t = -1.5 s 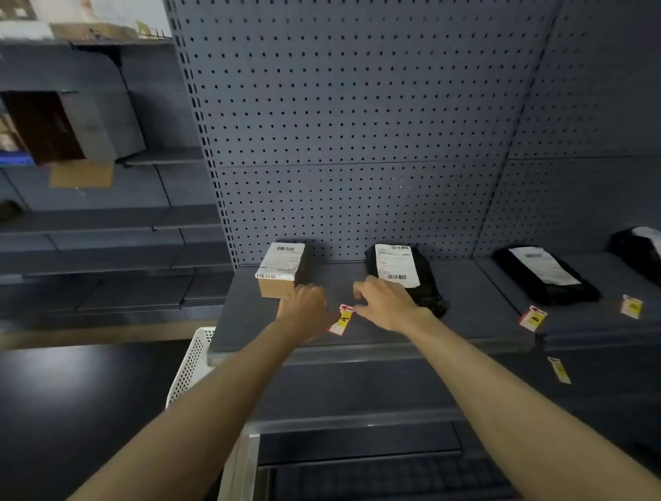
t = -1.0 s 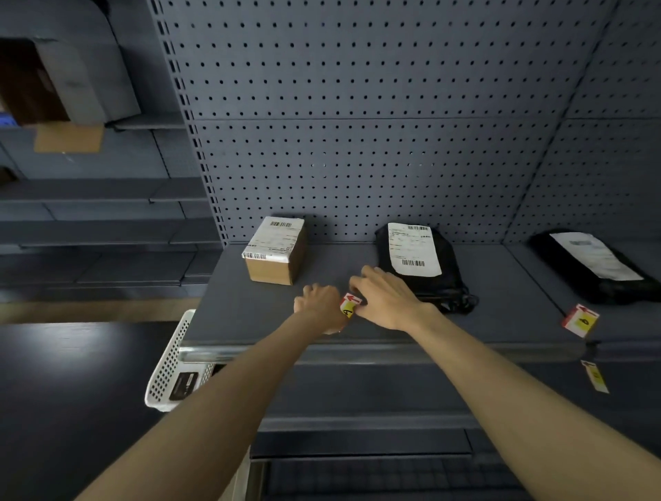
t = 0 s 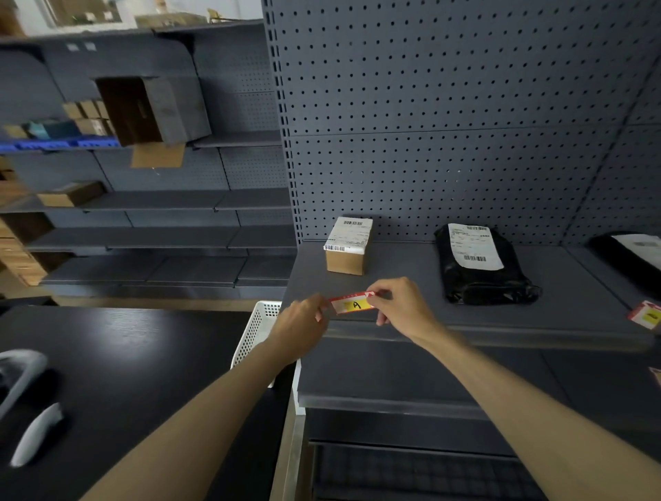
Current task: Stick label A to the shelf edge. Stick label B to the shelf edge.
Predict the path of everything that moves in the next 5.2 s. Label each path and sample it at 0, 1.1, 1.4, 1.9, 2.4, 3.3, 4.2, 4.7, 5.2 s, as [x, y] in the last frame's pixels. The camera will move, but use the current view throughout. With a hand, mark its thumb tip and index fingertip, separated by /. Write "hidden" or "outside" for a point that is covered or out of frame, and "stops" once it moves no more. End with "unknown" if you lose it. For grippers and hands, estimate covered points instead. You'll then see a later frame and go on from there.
red and yellow label A: [352, 303] [346, 320] stops
red and yellow label B: [648, 315] [648, 315] [648, 315] [648, 315] [648, 315] [656, 308] [528, 317] [514, 323] [508, 331]
left hand: [324, 314]/[327, 309] [324, 334]/[334, 321] [335, 324]/[337, 314] [497, 297]/[487, 294] outside/[654, 288] [645, 306]/[649, 303] [490, 343]/[485, 327] stops
right hand: [368, 297]/[363, 298] [355, 306]/[352, 315] [366, 310]/[375, 296] [562, 309]/[571, 314] outside outside [556, 312]/[543, 309] [535, 312]/[527, 316] [529, 319]/[524, 321]

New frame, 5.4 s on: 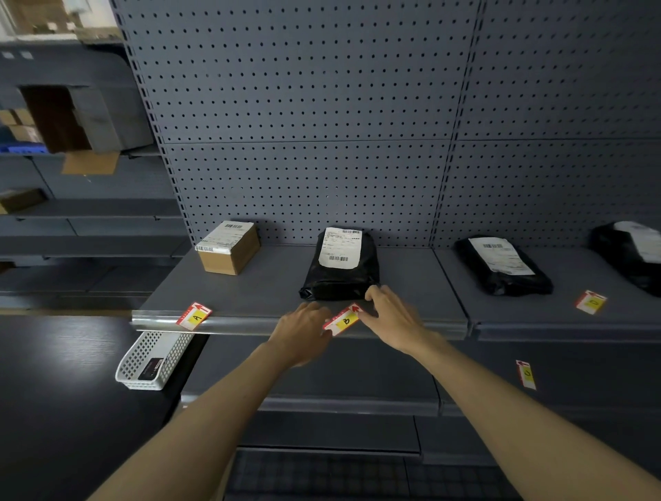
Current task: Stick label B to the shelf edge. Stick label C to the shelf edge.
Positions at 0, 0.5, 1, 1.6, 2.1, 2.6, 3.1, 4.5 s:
red and yellow label C: [526, 374] [526, 374] [526, 374] [526, 374] [542, 375] [567, 383] [565, 317] [553, 321]
left hand: [331, 327]/[330, 315] [447, 305]/[432, 303] [589, 363]/[576, 377] [542, 380]/[516, 368] [531, 375]/[532, 368] [560, 379]/[567, 378] [518, 336]/[518, 322] [560, 302]/[550, 301]
right hand: [357, 309]/[367, 297] [485, 315]/[507, 326] [600, 368]/[623, 378] [565, 378]/[570, 382] [559, 372]/[557, 364] [587, 383]/[586, 387] [591, 314]/[587, 319] [597, 299]/[592, 289]

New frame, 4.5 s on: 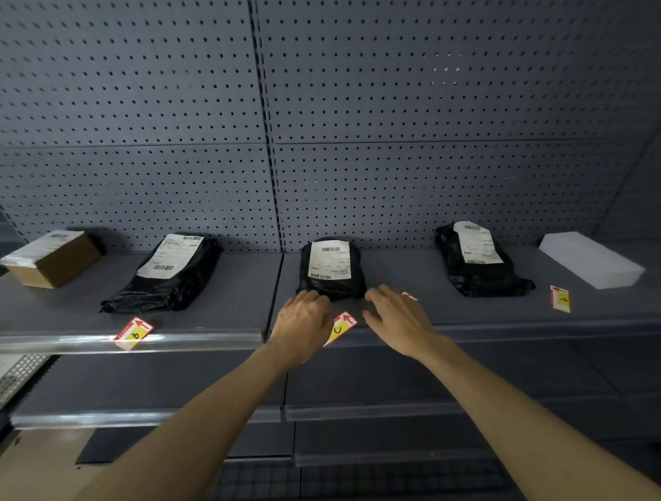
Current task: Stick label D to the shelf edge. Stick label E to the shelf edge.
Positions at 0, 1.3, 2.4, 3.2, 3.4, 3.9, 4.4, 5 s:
red and yellow label D: [409, 296] [420, 294] [538, 312] [541, 316] [540, 317] [532, 325] stops
left hand: [326, 312]/[326, 310] [413, 297]/[412, 293] [508, 333]/[503, 328] [517, 350]/[509, 324] [519, 347]/[511, 324] [516, 342]/[509, 327] [531, 311]/[524, 310] [567, 298]/[535, 287]
right hand: [364, 307]/[368, 297] [434, 288]/[434, 278] [557, 308]/[551, 308] [558, 310]/[555, 313] [558, 310]/[554, 312] [545, 315]/[538, 316] [557, 307]/[552, 301] [612, 290]/[613, 292]

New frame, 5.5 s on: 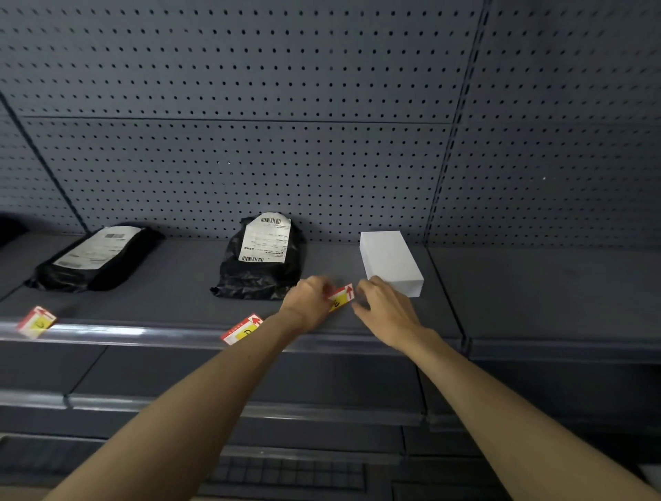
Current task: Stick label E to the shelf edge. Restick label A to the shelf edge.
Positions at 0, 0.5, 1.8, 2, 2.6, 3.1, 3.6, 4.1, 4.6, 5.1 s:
red and yellow label E: [341, 297] [397, 316] [425, 336] [423, 345] [423, 343] [402, 352] hidden hidden hidden hidden
left hand: [332, 299]/[333, 294] [380, 311]/[384, 305] [393, 358]/[392, 340] [392, 358]/[391, 345] [380, 342]/[374, 327] [193, 311]/[180, 308] outside outside outside outside
right hand: [354, 299]/[359, 294] [413, 314]/[410, 316] [438, 325]/[435, 328] [434, 328]/[430, 333] [424, 329]/[429, 313] [240, 312]/[267, 306] outside outside outside outside

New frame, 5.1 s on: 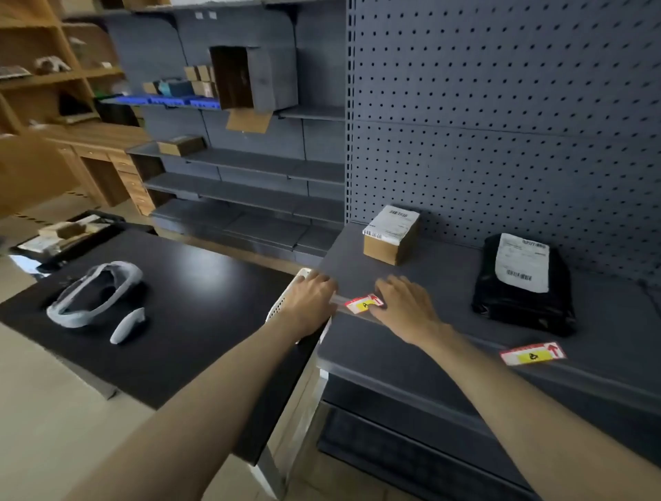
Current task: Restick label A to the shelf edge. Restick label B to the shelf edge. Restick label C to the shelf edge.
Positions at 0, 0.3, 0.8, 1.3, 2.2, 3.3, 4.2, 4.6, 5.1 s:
red and yellow label B: [533, 354] [533, 354] [533, 354] [533, 354] [530, 356] [531, 363] [509, 356] stops
left hand: [336, 301]/[334, 289] [349, 298]/[347, 288] [353, 293]/[351, 295] [355, 296]/[356, 297] [521, 343]/[514, 335] [534, 347]/[529, 343] outside outside outside
right hand: [369, 302]/[380, 293] [367, 295]/[368, 292] [378, 299]/[378, 306] [385, 310]/[388, 309] [554, 345]/[551, 339] [567, 364]/[569, 360] outside outside outside

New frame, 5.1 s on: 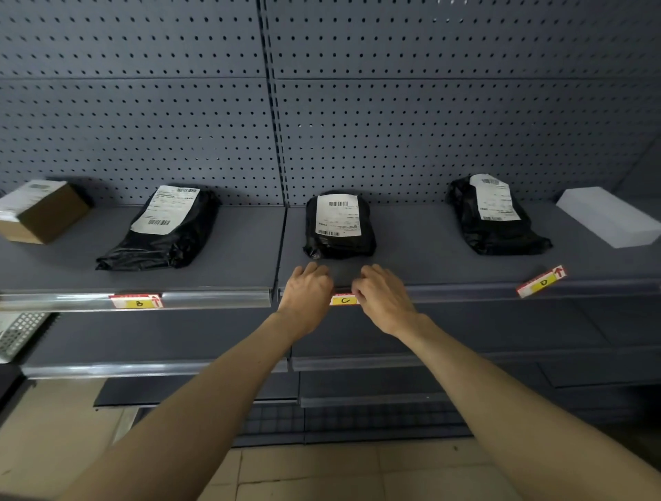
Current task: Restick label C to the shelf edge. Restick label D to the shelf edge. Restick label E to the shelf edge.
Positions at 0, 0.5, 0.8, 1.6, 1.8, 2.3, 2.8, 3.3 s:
red and yellow label D: [541, 281] [541, 281] [541, 281] [551, 286] [544, 289] [565, 291] stops
left hand: [323, 288]/[328, 291] [409, 267]/[400, 259] [485, 270]/[470, 265] [522, 282]/[520, 278] [514, 283]/[516, 278] [618, 261]/[584, 256] outside outside
right hand: [360, 287]/[359, 293] [458, 269]/[465, 260] [549, 272]/[552, 265] [568, 272]/[563, 269] [560, 280]/[556, 280] [635, 262]/[635, 257] outside outside

